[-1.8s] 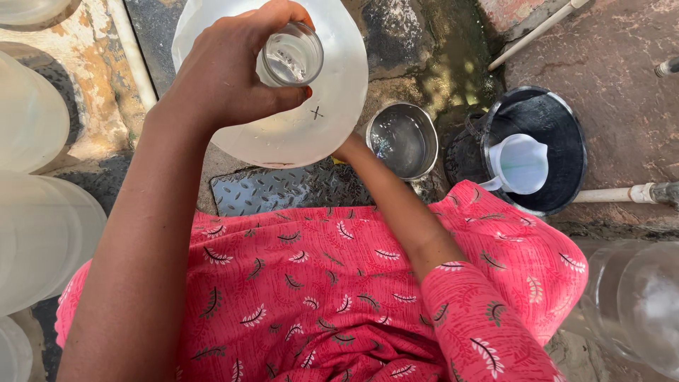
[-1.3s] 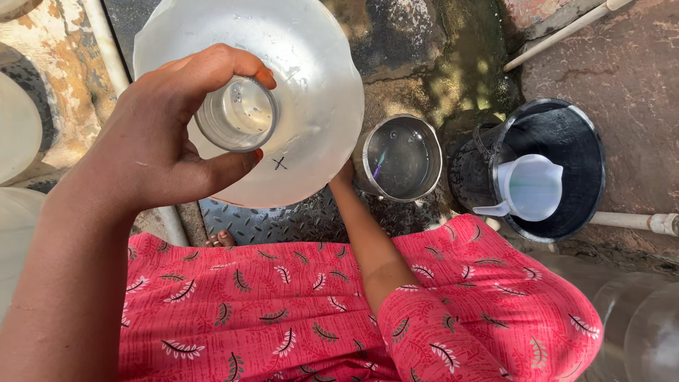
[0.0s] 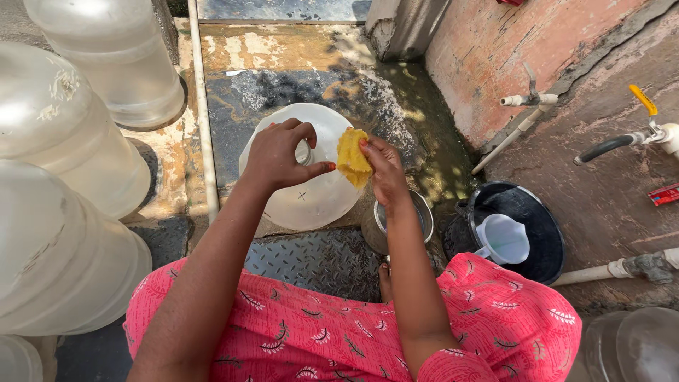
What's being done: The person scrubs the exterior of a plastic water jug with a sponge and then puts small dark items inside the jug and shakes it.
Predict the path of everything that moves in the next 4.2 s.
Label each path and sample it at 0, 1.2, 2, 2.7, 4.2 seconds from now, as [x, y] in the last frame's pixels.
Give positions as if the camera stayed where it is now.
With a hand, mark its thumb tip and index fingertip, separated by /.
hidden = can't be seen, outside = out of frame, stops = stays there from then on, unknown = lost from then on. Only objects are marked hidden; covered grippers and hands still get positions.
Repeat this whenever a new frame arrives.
translucent plastic water jug with X mark: [304, 170] [305, 153] [299, 149] [286, 151] [277, 157]
yellow sponge: [353, 157] [339, 148] [295, 127] [314, 129] [365, 161]
left hand: [326, 172]/[307, 148] [316, 138]/[314, 134] [273, 126]/[253, 122] [232, 122]/[225, 118] [198, 125]/[186, 129]
right hand: [365, 143]/[354, 137] [340, 146]/[347, 136] [291, 178]/[294, 129] [307, 155]/[314, 131] [379, 161]/[351, 164]

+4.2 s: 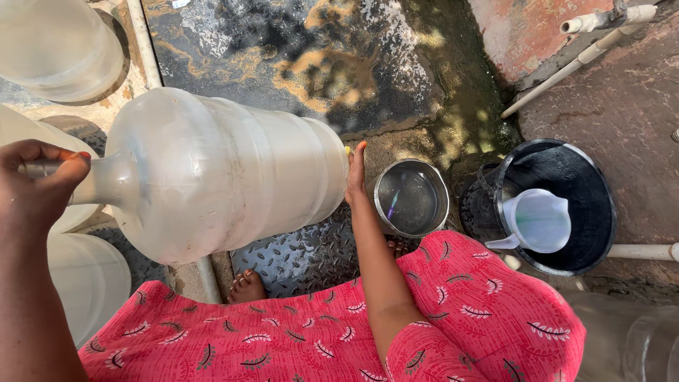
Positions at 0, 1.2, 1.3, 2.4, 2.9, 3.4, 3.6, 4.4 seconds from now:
translucent plastic water jug with X mark: [217, 175] [224, 164] [218, 165] [202, 179] [202, 171] [205, 188] [200, 185] [206, 182]
yellow sponge: [347, 153] [201, 168] [272, 131] [260, 166] [188, 137] [162, 192] [287, 146] [330, 146]
left hand: [84, 161]/[69, 168] [123, 153]/[85, 142] [127, 158]/[90, 150] [116, 158]/[84, 158] [146, 158]/[120, 154] [107, 163]/[78, 165] [88, 167]/[61, 174] [76, 165]/[45, 170]
right hand: [366, 148]/[335, 149] [207, 235]/[215, 161] [273, 162]/[277, 126] [242, 225]/[264, 161] [175, 196]/[183, 140] [158, 268]/[166, 190] [286, 165]/[295, 140] [325, 136]/[325, 126]

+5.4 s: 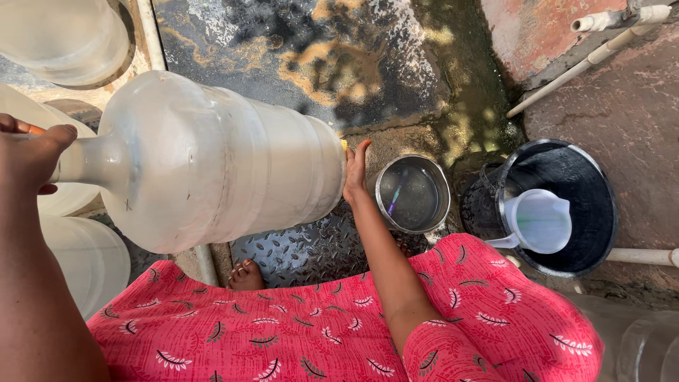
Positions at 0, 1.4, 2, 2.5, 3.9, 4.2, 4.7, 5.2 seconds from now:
translucent plastic water jug with X mark: [212, 164] [216, 158] [220, 161] [210, 166] [210, 144] [209, 149] stops
yellow sponge: [344, 146] [326, 138] [244, 149] [169, 197] [258, 124] [266, 123] [279, 121] [324, 137]
left hand: [70, 133]/[39, 131] [113, 130]/[76, 124] [134, 130]/[99, 127] [140, 133]/[104, 126] [80, 121]/[53, 120] [72, 116]/[65, 115] [90, 122]/[71, 120] [95, 124]/[51, 127]
right hand: [370, 146]/[339, 145] [326, 138]/[321, 120] [226, 222]/[239, 156] [165, 255]/[161, 197] [264, 176]/[270, 129] [363, 155]/[347, 156] [307, 142]/[290, 116] [312, 144]/[322, 123]

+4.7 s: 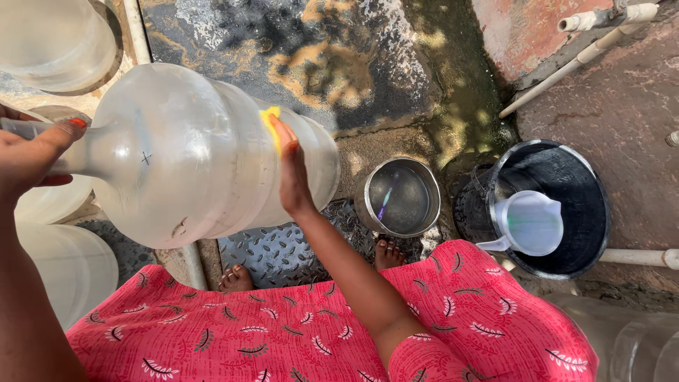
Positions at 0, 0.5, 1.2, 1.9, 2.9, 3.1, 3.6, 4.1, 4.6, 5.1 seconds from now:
translucent plastic water jug with X mark: [207, 157] [202, 159] [201, 156] [204, 156] [204, 175] [200, 176] [187, 191] [200, 179] [206, 161] [199, 150]
yellow sponge: [271, 125] [318, 140] [332, 159] hidden [283, 144] [199, 183] [188, 149] [202, 185] [278, 134] [329, 139]
left hand: [77, 127]/[58, 125] [82, 129]/[36, 133] [83, 126]/[55, 130] [66, 128]/[46, 127] [104, 142]/[52, 140] [102, 143]/[50, 136] [133, 148]/[89, 133] [112, 140]/[72, 130] [93, 136]/[62, 129] [67, 126]/[67, 114]
right hand: [299, 146]/[283, 120] [305, 148]/[315, 126] [331, 161]/[336, 143] [364, 161]/[333, 162] [295, 152]/[290, 131] [186, 266]/[186, 192] [167, 206]/[166, 150] [173, 259]/[177, 190] [286, 176]/[287, 138] [320, 141]/[323, 124]

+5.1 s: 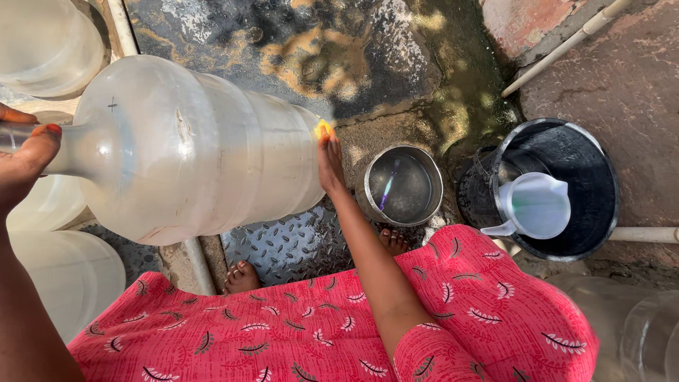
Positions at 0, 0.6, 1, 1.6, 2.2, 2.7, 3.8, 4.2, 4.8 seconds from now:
translucent plastic water jug with X mark: [193, 151] [197, 154] [202, 160] [200, 161] [196, 163] [181, 162] [198, 175] [192, 166] [178, 165]
yellow sponge: [324, 132] [327, 133] [330, 134] [330, 139] [248, 193] [208, 207] [199, 146] [151, 224] [225, 206]
left hand: [58, 135]/[56, 123] [70, 130]/[55, 117] [59, 129]/[36, 136] [49, 132]/[31, 136] [73, 130]/[45, 133] [82, 129]/[43, 123] [132, 142]/[95, 129] [115, 138]/[81, 128] [95, 139]/[62, 130]
right hand: [313, 134]/[316, 117] [348, 160]/[330, 160] [340, 140]/[328, 128] [315, 140]/[326, 126] [219, 243]/[241, 183] [189, 275]/[216, 194] [153, 228]/[169, 148] [155, 292]/[140, 235] [213, 244]/[202, 210]

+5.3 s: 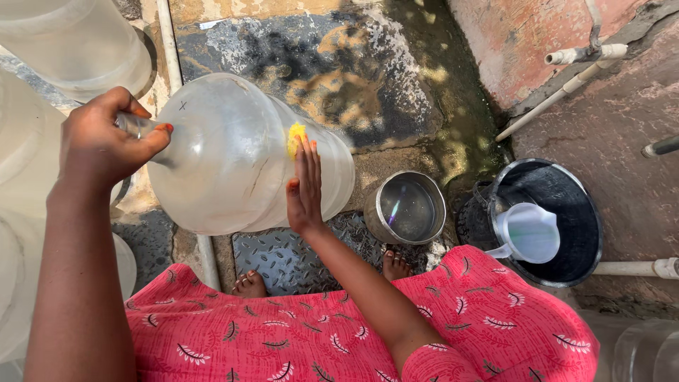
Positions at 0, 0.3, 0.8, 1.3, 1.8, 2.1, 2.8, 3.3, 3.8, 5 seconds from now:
translucent plastic water jug with X mark: [246, 155] [241, 158] [241, 156] [250, 158] [248, 156] [254, 153] [235, 151] [231, 148] [234, 153] [244, 159]
yellow sponge: [296, 139] [358, 165] [349, 166] [357, 152] [352, 150] [298, 135] [279, 156] [326, 153] [348, 193] [253, 170]
left hand: [168, 135]/[137, 126] [154, 137]/[125, 132] [143, 132]/[118, 133] [155, 128]/[122, 127] [153, 131]/[118, 128] [159, 123]/[123, 116] [144, 119]/[130, 117] [133, 127]/[130, 139] [126, 128]/[117, 123] [157, 130]/[124, 126]
right hand: [299, 184]/[308, 149] [351, 163]/[353, 156] [338, 177]/[349, 163] [367, 154]/[357, 148] [335, 163]/[347, 144] [299, 193]/[303, 147] [280, 219]/[290, 163] [312, 185]/[328, 159] [370, 177]/[347, 173] [223, 242]/[244, 167]

